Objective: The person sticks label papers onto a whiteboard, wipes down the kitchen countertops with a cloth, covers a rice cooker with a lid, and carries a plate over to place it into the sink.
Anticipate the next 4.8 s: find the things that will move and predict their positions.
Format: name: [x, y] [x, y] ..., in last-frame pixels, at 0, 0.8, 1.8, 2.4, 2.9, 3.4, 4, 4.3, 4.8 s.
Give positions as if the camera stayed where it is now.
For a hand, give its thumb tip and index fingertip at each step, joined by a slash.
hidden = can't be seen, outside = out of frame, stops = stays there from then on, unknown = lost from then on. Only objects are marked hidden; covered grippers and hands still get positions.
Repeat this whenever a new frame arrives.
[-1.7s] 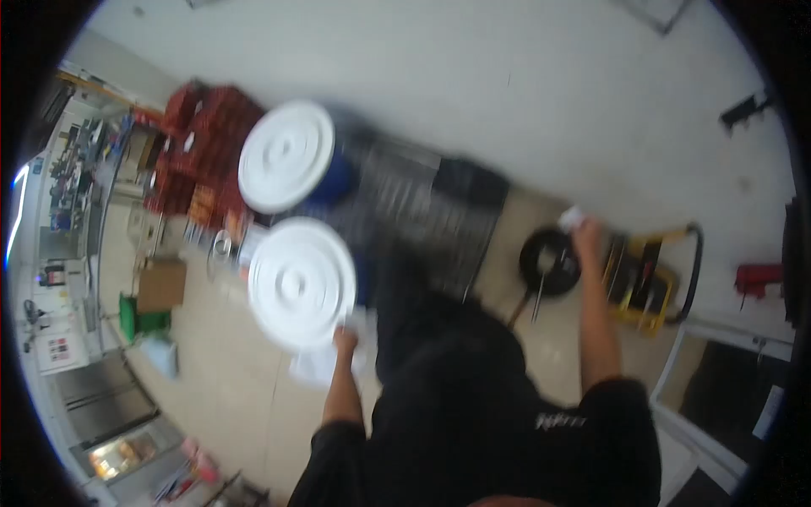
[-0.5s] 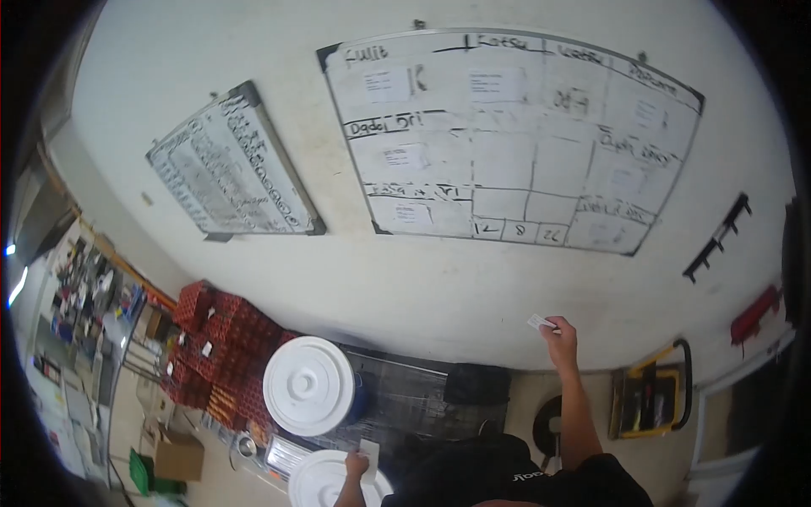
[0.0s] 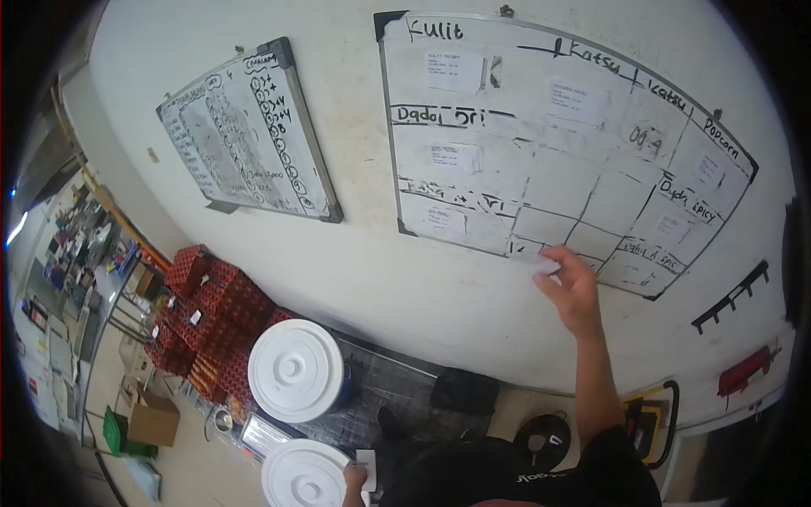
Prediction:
white printed sticker label: [545, 265] [438, 72] [441, 69] [440, 66] [448, 72] stops
white printed sticker label: hidden hidden hidden hidden hidden [448, 316] [450, 318] [446, 328] [450, 344]
white label backing strip: [366, 468] [313, 420] [326, 427] [324, 411] [383, 305] [453, 279] [446, 310] [443, 319] [395, 288]
left hand: [359, 467]/[358, 463] [309, 415]/[307, 410] [322, 422]/[321, 417] [321, 409]/[319, 404] [377, 304]/[375, 295] [445, 280]/[452, 272] [449, 281]/[449, 304] [446, 283]/[450, 303] [399, 273]/[403, 263]
right hand: [538, 275]/[539, 257] [445, 80]/[443, 26] [457, 68]/[459, 51] [427, 130]/[428, 71] [425, 266]/[447, 208] [474, 311]/[493, 248] [470, 317]/[469, 300] [467, 322]/[465, 316] [466, 349]/[469, 345]

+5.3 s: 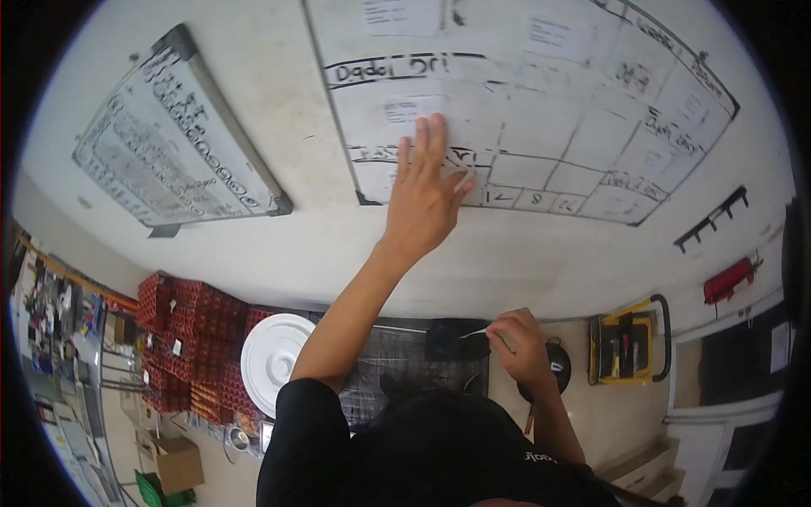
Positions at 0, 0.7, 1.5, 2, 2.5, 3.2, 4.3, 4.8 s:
white printed sticker label: [474, 333] [527, 318] [595, 283] [610, 303] [625, 301] [647, 160] stops
white label backing strip: [461, 188] [450, 185] [457, 192] [495, 197] [583, 250] hidden hidden [625, 258]
left hand: [463, 183]/[466, 165] [448, 163]/[430, 155] [464, 179]/[445, 175] [509, 175]/[484, 174] [592, 221]/[588, 218] [649, 177]/[640, 159] [655, 177]/[650, 165] [646, 214]/[629, 202]
right hand: [492, 335]/[495, 331] [546, 322]/[547, 321] [615, 286]/[617, 279] [628, 311]/[637, 293] [647, 307]/[662, 286] [674, 182]/[695, 162] [690, 202]/[676, 191] [621, 278]/[612, 274]

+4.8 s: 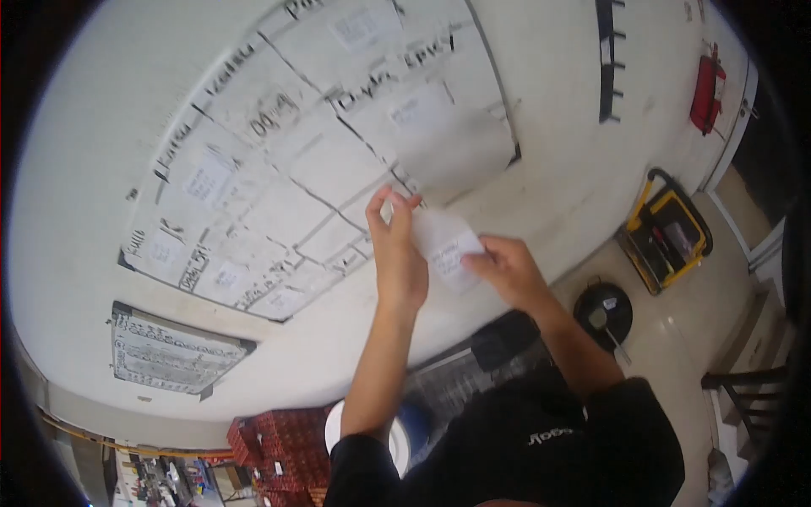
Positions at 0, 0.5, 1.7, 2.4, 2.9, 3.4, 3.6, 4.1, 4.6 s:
white printed sticker label: [454, 257] [456, 285] [485, 224] [453, 173] [453, 173] [449, 176] [455, 171] stops
white label backing strip: [444, 246] [435, 265] [421, 347] [438, 453] [438, 405] [419, 442] [422, 448] [432, 433] [465, 370]
left hand: [406, 196]/[403, 190] [451, 250]/[424, 214] [402, 329]/[385, 307] [438, 461]/[432, 449] [433, 397]/[429, 378] [422, 441]/[416, 428] [424, 446]/[416, 435] [429, 421]/[424, 410] [455, 355]/[463, 347]
right hand: [465, 263]/[461, 262] [474, 279]/[469, 266] [500, 216]/[502, 212] [465, 167]/[465, 162] [466, 165]/[467, 158] [454, 141]/[445, 176] [484, 135]/[472, 159] [525, 369]/[531, 368] [467, 349]/[458, 346]

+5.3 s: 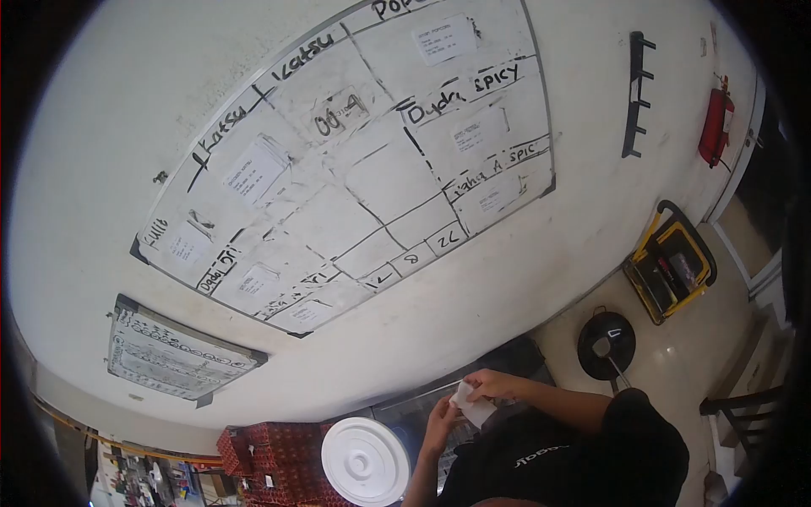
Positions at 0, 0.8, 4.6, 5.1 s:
white label backing strip: [473, 404] [508, 406] hidden hidden
left hand: [458, 403]/[459, 395] [489, 396]/[494, 407] unknown
right hand: [469, 400]/[461, 394] [500, 389]/[501, 390] unknown

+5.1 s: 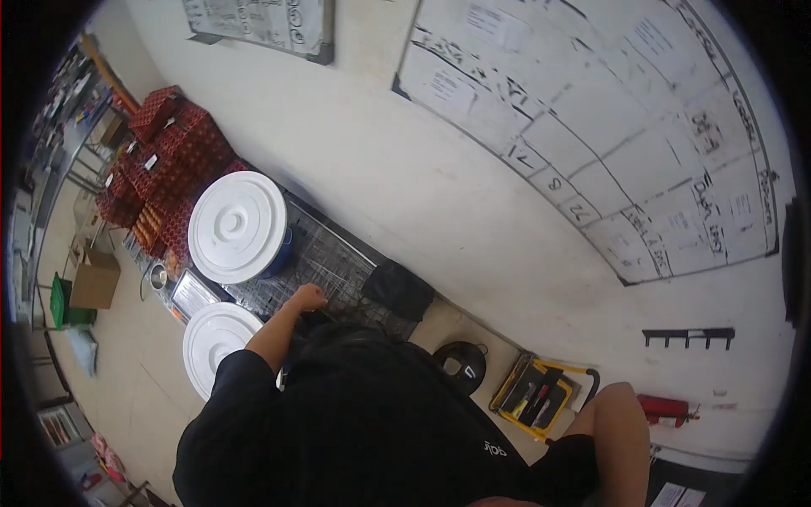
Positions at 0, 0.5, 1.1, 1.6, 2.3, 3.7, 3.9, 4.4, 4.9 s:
white label backing strip: hidden hidden [379, 323] [393, 367] [428, 379] [420, 381] [439, 387] [446, 382] [447, 398]

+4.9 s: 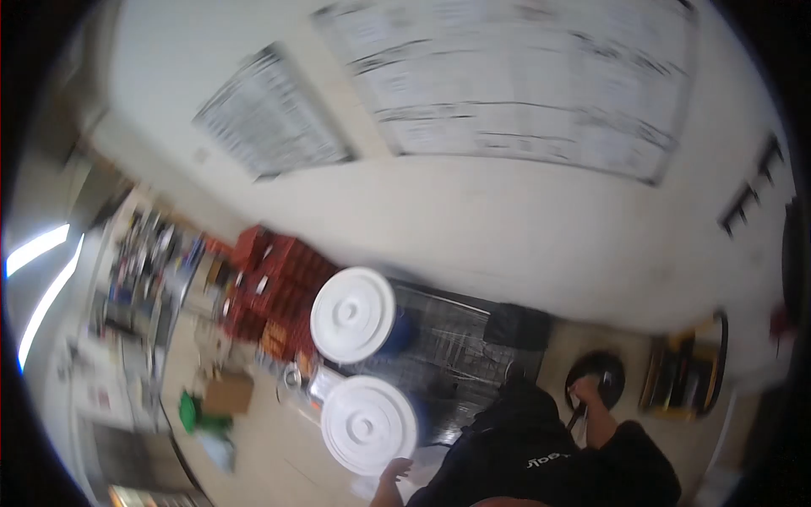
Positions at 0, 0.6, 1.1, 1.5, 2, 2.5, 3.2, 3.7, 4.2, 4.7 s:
white label backing strip: [574, 399] [470, 338] [439, 412] [398, 471] [403, 482] hidden hidden hidden hidden hidden
left hand: [413, 461]/[413, 461] [450, 476]/[449, 476] [546, 492]/[550, 492] [531, 502]/[537, 498] outside outside outside outside [222, 506]/outside [192, 477]/[196, 478]
right hand: [571, 391]/[570, 389] [467, 340]/[462, 341] [429, 412]/[431, 421] [392, 471]/[398, 475] [393, 486]/[401, 481] [332, 500]/[344, 494] outside [291, 483]/[294, 482] [182, 476]/[182, 477] [201, 437]/[202, 436]

